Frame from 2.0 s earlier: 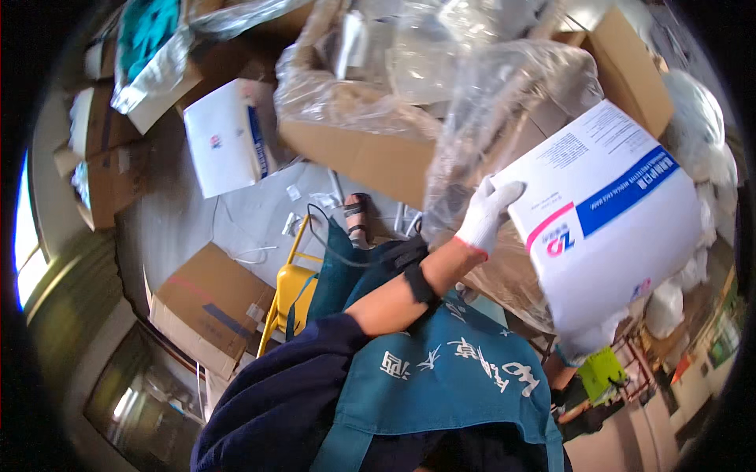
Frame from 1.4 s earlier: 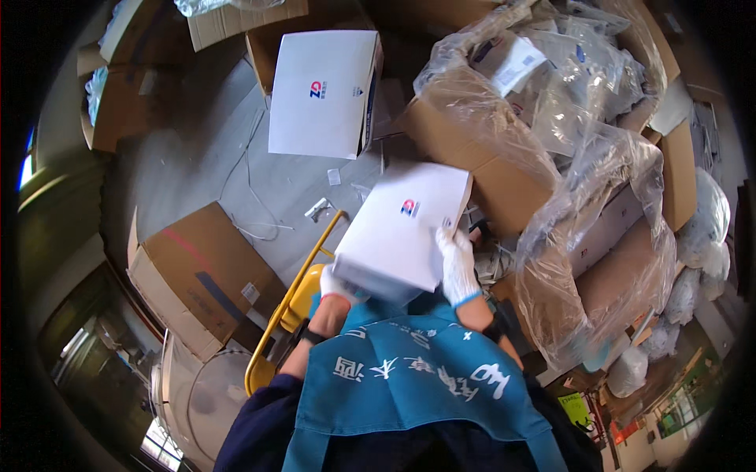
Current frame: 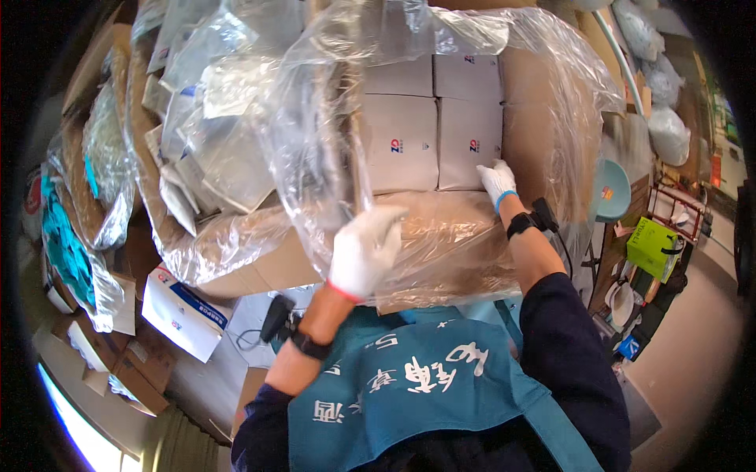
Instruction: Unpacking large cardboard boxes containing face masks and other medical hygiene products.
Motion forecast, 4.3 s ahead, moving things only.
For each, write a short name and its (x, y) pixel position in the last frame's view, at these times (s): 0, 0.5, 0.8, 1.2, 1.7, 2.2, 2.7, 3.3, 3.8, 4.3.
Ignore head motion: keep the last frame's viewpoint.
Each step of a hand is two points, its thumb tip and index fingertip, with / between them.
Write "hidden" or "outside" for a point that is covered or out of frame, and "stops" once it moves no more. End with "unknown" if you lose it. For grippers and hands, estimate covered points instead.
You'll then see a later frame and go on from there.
white ZD face mask box: (470, 144) (467, 149) (470, 150) (473, 150) (530, 166) (524, 188) (291, 327) (285, 268) (282, 253) (303, 243)
left hand: (392, 227)/(401, 216) (448, 168)/(431, 155) (448, 156)/(419, 158) (430, 150)/(430, 161) (434, 140)/(429, 149) (417, 127)/(429, 110) (281, 312)/(296, 288) (269, 276)/(279, 268) (262, 267)/(259, 262) (292, 264)/(276, 259)
right hand: (481, 165)/(494, 160) (475, 151)/(487, 157) (484, 150)/(495, 162) (470, 158)/(476, 155) (542, 185)/(547, 171) (553, 358)/(574, 314) (349, 449)/(338, 403) (291, 272)/(297, 264) (299, 255)/(309, 249) (326, 251)/(335, 241)

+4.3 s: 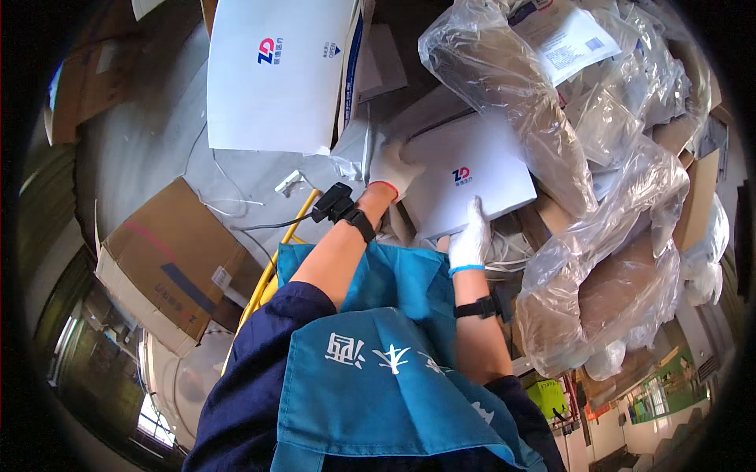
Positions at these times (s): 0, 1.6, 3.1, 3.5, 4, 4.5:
white ZD face mask box: (592, 215) (592, 215) (626, 288) (629, 333) (461, 335) (498, 162)
left hand: (421, 164)/(400, 137) (498, 254)/(511, 252) (616, 277)/(623, 249) (601, 388)/(632, 355) (419, 391)/(459, 355) (488, 123)/(484, 71)
right hand: (474, 200)/(471, 195) (601, 289)/(595, 282) (611, 326)/(611, 318) (596, 390)/(600, 381) (462, 374)/(469, 359) (408, 183)/(415, 192)

